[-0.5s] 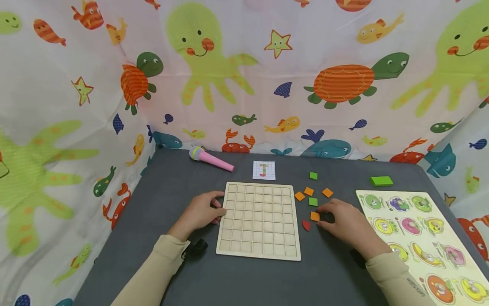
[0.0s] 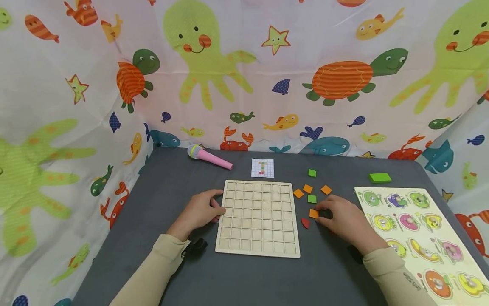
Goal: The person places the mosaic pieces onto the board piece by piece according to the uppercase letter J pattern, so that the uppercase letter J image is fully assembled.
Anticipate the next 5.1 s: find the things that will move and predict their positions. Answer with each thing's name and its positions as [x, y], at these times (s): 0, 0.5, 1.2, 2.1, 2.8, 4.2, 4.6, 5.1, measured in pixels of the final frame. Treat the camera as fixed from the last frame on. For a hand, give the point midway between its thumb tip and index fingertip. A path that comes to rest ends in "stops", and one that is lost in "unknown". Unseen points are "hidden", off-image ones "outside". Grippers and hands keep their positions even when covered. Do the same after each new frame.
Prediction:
orange square tile: [314, 213] [311, 211] [260, 196] [248, 195] stops
right hand: [316, 214] [312, 211] [264, 196] [252, 194] [252, 195] [327, 190] stops

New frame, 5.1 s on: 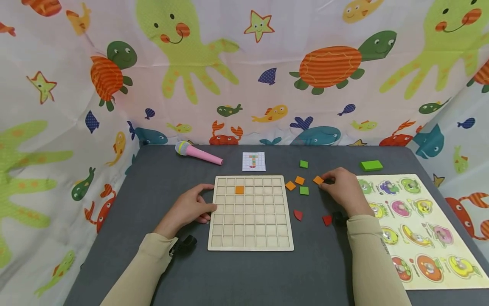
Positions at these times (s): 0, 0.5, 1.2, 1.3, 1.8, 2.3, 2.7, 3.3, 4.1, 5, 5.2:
orange square tile: [319, 180] [311, 180] [267, 184] [262, 186] [260, 188] stops
right hand: [320, 182] [314, 181] [271, 185] [267, 186] [263, 187] [262, 189] [261, 189] [261, 189] [306, 169] stops

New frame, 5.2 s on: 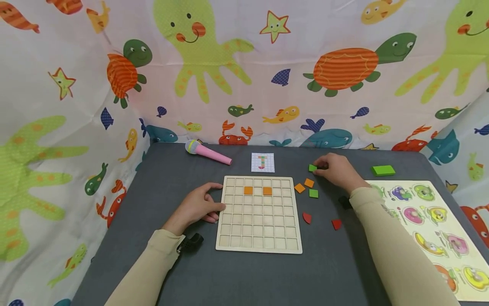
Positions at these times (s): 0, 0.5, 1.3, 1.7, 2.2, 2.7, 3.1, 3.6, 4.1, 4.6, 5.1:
green square tile: [313, 168] [287, 179] [258, 189] stops
orange square tile: [309, 183] [309, 183] [309, 183] [309, 183] [309, 183] [309, 183] [309, 183] [309, 182] [309, 182] [299, 184] [267, 191]
right hand: [314, 168] [288, 180] [260, 190] [260, 191] [260, 191] [267, 185] [300, 182] [309, 181] [311, 182] [302, 185] [270, 193]

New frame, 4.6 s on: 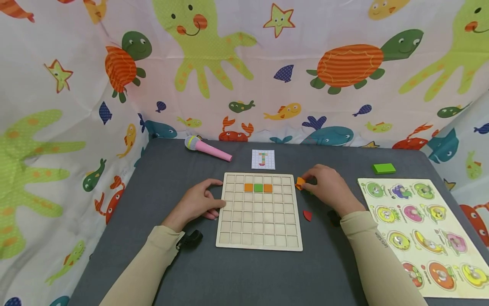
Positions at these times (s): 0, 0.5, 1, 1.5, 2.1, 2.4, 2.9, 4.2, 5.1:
orange square tile: [300, 181] [268, 189] [259, 196] stops
green square tile: [314, 191] [314, 191] [314, 191] [314, 191] [314, 191] [314, 191] [314, 191] [314, 190] [303, 191]
right hand: [302, 182] [271, 190] [262, 197] [262, 197] [262, 197] [261, 198] [267, 194] [316, 190] [305, 192]

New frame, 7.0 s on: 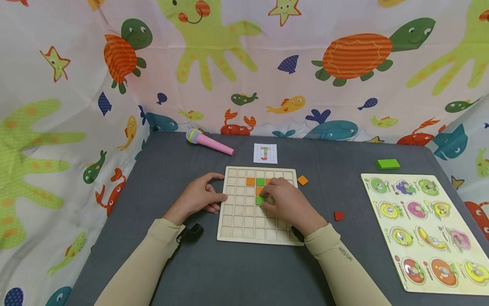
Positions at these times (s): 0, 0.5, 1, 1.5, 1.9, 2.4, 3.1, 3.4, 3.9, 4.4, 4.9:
orange square tile: [303, 180] [303, 180] [303, 180] [302, 180] [302, 179] [303, 179] [300, 184] [282, 193] [263, 207] [262, 209] [260, 211]
right hand: [263, 201] [266, 200] [266, 199] [281, 191] [304, 181] [305, 180] [303, 187] [288, 194] [268, 208] stops

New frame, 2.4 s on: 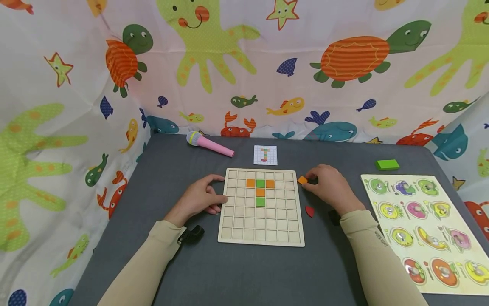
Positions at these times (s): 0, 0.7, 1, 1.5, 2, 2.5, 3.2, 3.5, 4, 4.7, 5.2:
orange square tile: [303, 180] [300, 185] [283, 194] [264, 209] [262, 210] stops
right hand: [305, 182] [303, 188] [288, 195] [268, 210] [267, 212] [266, 213] [265, 213] [265, 213] [265, 212] [288, 211] [332, 217]

